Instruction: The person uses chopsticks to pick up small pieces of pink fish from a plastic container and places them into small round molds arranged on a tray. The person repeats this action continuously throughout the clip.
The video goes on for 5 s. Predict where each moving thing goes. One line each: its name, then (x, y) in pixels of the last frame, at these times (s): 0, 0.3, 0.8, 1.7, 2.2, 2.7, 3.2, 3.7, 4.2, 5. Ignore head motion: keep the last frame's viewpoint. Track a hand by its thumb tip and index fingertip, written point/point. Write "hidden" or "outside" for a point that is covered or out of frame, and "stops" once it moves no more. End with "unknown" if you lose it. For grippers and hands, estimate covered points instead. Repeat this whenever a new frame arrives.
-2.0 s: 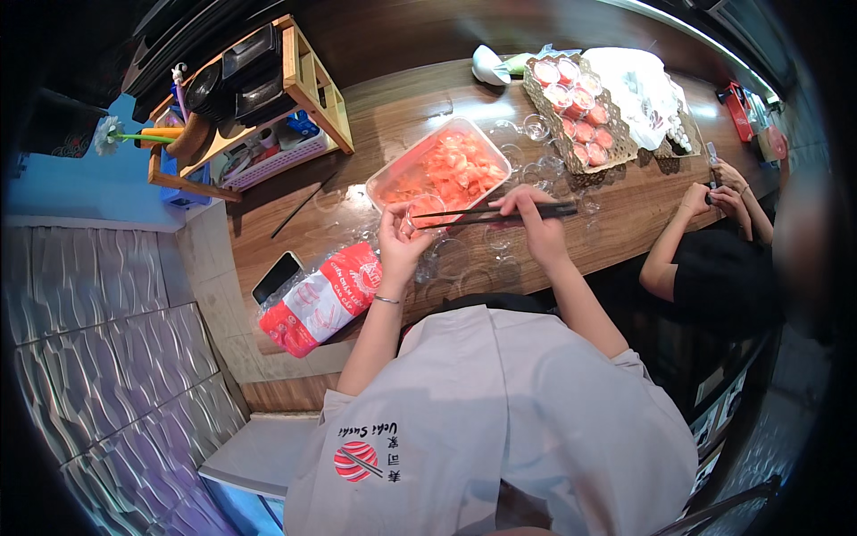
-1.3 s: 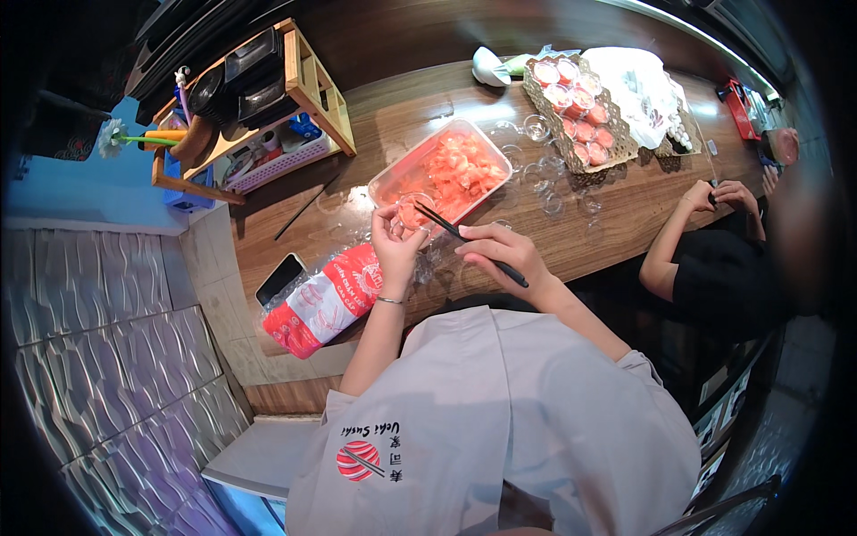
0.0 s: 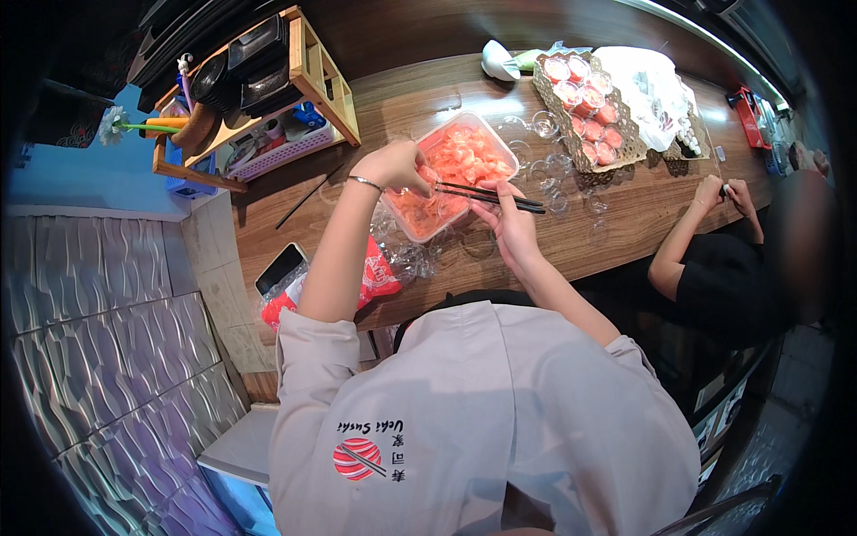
pair of black chopsticks: (490, 197) (494, 197) (515, 178) (523, 191) (517, 206) (504, 209) (506, 209) (567, 202) (497, 200) (531, 195)
small clear lidded plastic cup: (423, 176) (427, 177) (420, 171) (444, 204) (440, 204) (431, 217) (435, 223) (444, 219) (446, 200) (491, 185)
left hand: (423, 196)/(414, 176) (425, 195)/(413, 180) (432, 189)/(431, 153) (455, 229)/(439, 184) (453, 235)/(437, 192) (438, 241)/(422, 203) (436, 254)/(434, 204) (458, 239)/(448, 197) (452, 204)/(446, 178) (476, 164)/(487, 156)
right hand: (504, 182)/(485, 184) (508, 180)/(489, 183) (537, 166)/(517, 175) (569, 170)/(549, 188) (548, 180)/(533, 197) (532, 180)/(520, 198) (533, 181)/(520, 201) (614, 180)/(588, 196) (474, 206)/(475, 187) (503, 194)/(509, 170)

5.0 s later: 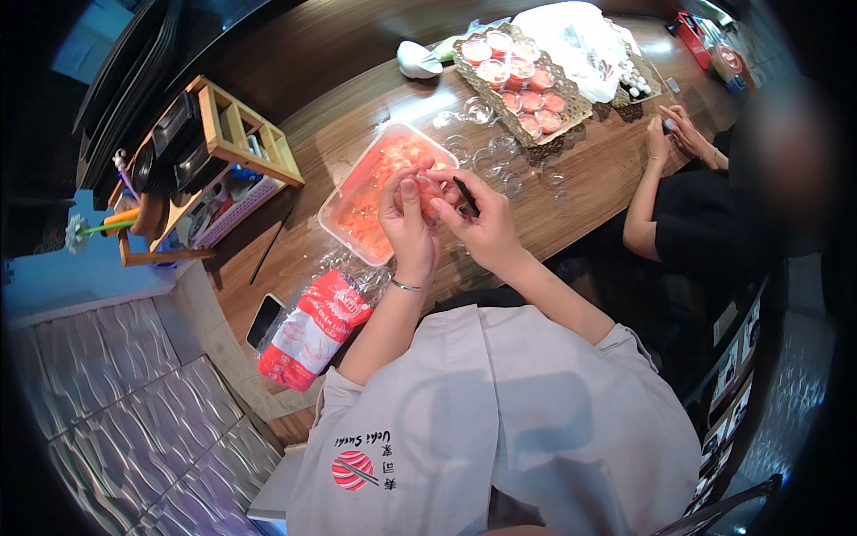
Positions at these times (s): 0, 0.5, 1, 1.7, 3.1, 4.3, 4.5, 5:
pair of black chopsticks: (466, 196) (501, 171) (557, 95) (551, 100) (453, 171) (486, 152) (488, 152) (468, 175)
small clear lidded plastic cup: (426, 196) (474, 165) (547, 113) (537, 120) (513, 130) stops
small clear lidded plastic cup: (463, 232) (463, 232) (463, 232) (463, 233) (290, 266) (372, 242) (384, 226) (390, 213)
left hand: (402, 181)/(413, 168) (453, 146)/(463, 144) (441, 175)/(427, 155) (458, 249)/(466, 212) (308, 258)/(279, 249) (356, 239)/(367, 215) (366, 226)/(381, 207) (364, 217)/(383, 198)
right hand: (437, 204)/(437, 177) (476, 170)/(479, 160) (548, 104)/(550, 104) (535, 103)/(525, 108) (453, 159)/(450, 170) (512, 124)/(500, 144) (517, 128)/(504, 145) (495, 143)/(485, 164)

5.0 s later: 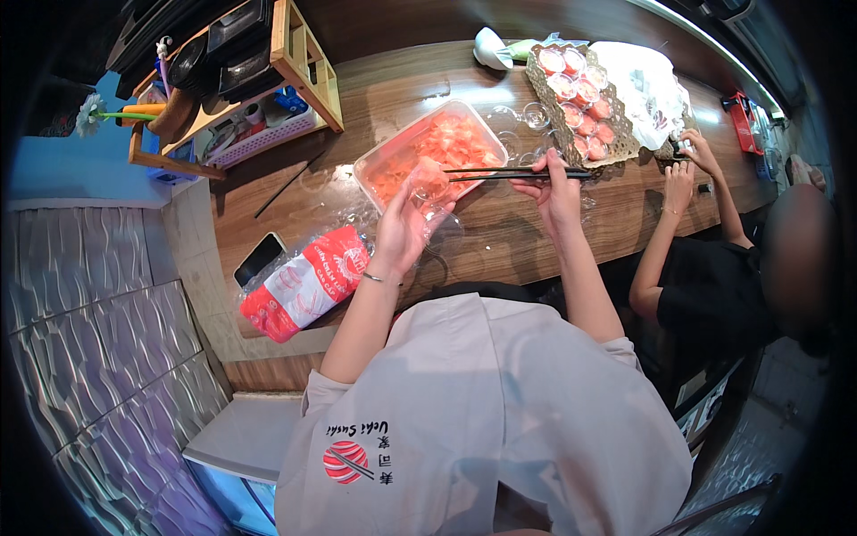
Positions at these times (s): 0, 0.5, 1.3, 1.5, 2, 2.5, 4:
pair of black chopsticks: (518, 173) (499, 202) (504, 180) (504, 183) (501, 180) (490, 194) (500, 170)
small clear lidded plastic cup: (430, 185) (425, 181) (436, 188) (432, 189) (418, 189) (406, 184) (384, 189)
left hand: (403, 181)/(426, 169) (402, 185)/(412, 164) (413, 196)/(422, 171) (409, 196)/(421, 172) (398, 199)/(406, 175) (388, 195)/(394, 169) (365, 200)/(374, 178)
right hand: (553, 152)/(537, 168) (499, 199)/(499, 197) (535, 155)/(524, 172) (533, 158)/(523, 176) (518, 166)/(508, 181) (503, 182)/(495, 195) (513, 155)/(504, 168)

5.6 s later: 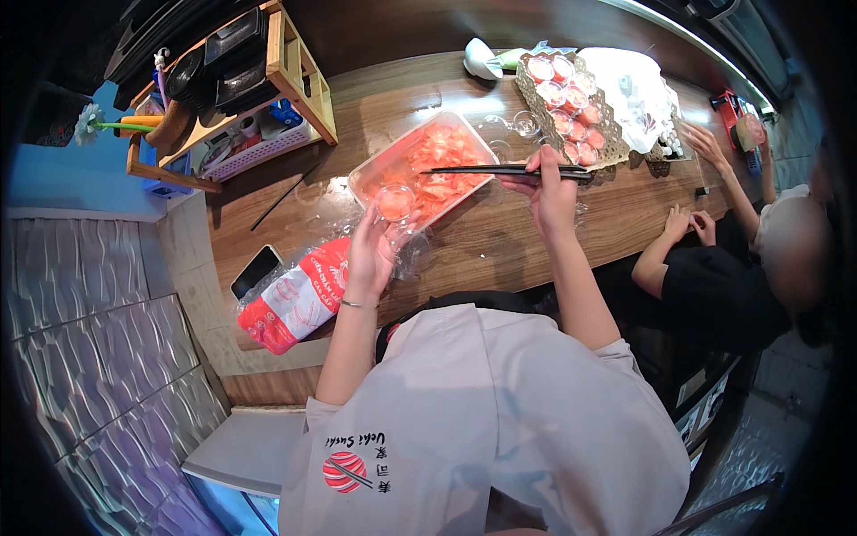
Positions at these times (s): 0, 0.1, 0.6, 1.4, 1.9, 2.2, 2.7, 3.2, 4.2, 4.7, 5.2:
pair of black chopsticks: (506, 170) (494, 182) (511, 187) (520, 192) (499, 191) (499, 192) (541, 181) (485, 206) (495, 206) (489, 214) (521, 206)
small clear lidded plastic cup: (394, 202) (405, 201) (412, 203) (426, 215) (426, 215) (431, 222) (422, 228) (438, 218) (456, 217) (454, 214) (484, 160)
left hand: (369, 210)/(383, 192) (380, 204)/(398, 188) (385, 205)/(409, 190) (399, 212)/(421, 197) (403, 229)/(412, 192) (425, 273)/(417, 200) (416, 228)/(417, 204) (430, 213)/(429, 188) (448, 212)/(451, 189) (432, 200)/(444, 186) (423, 178)/(433, 167)
right hand: (545, 147)/(531, 169) (538, 156)/(524, 179) (560, 164)/(542, 182) (567, 155)/(553, 179) (543, 157)/(532, 179) (543, 157)/(532, 178) (594, 154)/(577, 176) (456, 213)/(449, 194) (466, 206)/(469, 201) (461, 206)/(468, 201) (506, 160)/(509, 156)

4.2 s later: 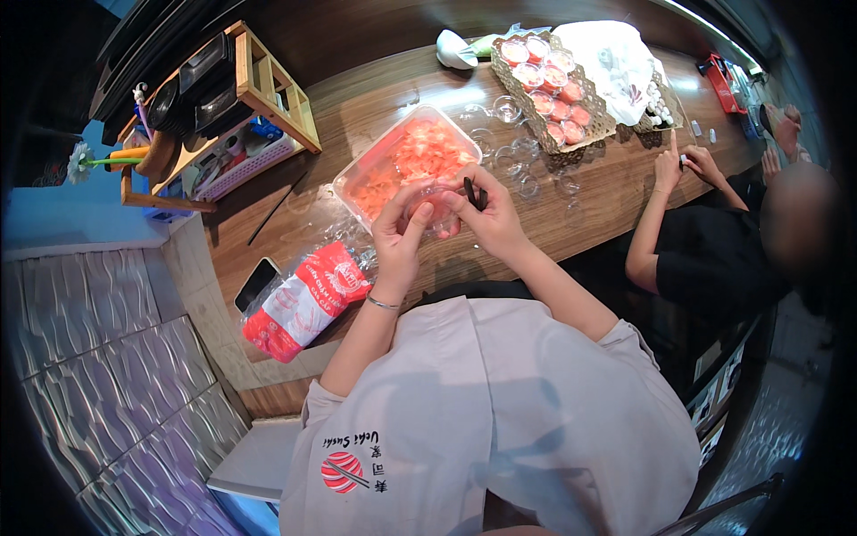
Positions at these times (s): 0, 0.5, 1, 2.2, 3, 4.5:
pair of black chopsticks: (474, 194) (470, 203) (507, 192) (583, 96) (559, 98) (473, 155)
small clear lidded plastic cup: (437, 210) (435, 208) (464, 149) (576, 94) hidden hidden
left hand: (427, 206)/(429, 182) (410, 196)/(422, 181) (398, 176)/(410, 163) (463, 474)/(461, 443) (347, 382)/(425, 371) (350, 227)/(357, 229)
right hand: (445, 198)/(448, 193) (440, 199)/(447, 193) (486, 147)/(489, 143) (572, 111)/(575, 101) (544, 106)/(546, 101) (502, 115)/(478, 130)

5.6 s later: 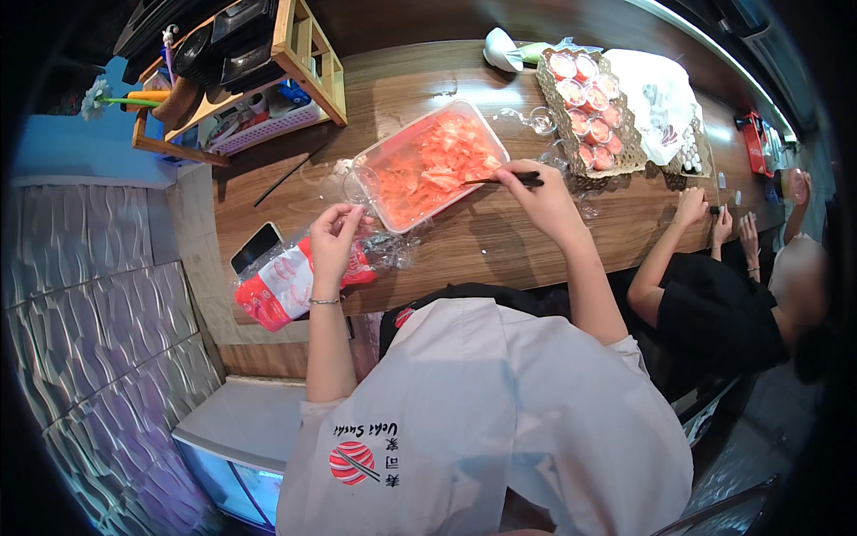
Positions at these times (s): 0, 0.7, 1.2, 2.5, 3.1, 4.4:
pair of black chopsticks: (506, 180) (478, 164) (519, 147) (521, 157) (542, 152) (476, 170)
small clear lidded plastic cup: (360, 186) (367, 219) (390, 196) (448, 171) (448, 171) (393, 206)
left hand: (357, 209)/(361, 211) (367, 239)/(369, 239) (376, 215)/(376, 221) (442, 186)/(440, 190) (441, 190)/(439, 196) (385, 223)/(384, 229)
right hand: (505, 173)/(503, 172) (475, 148)/(478, 163) (553, 122)/(542, 142) (573, 136)/(560, 153) (571, 119)/(558, 144) (504, 149)/(494, 160)

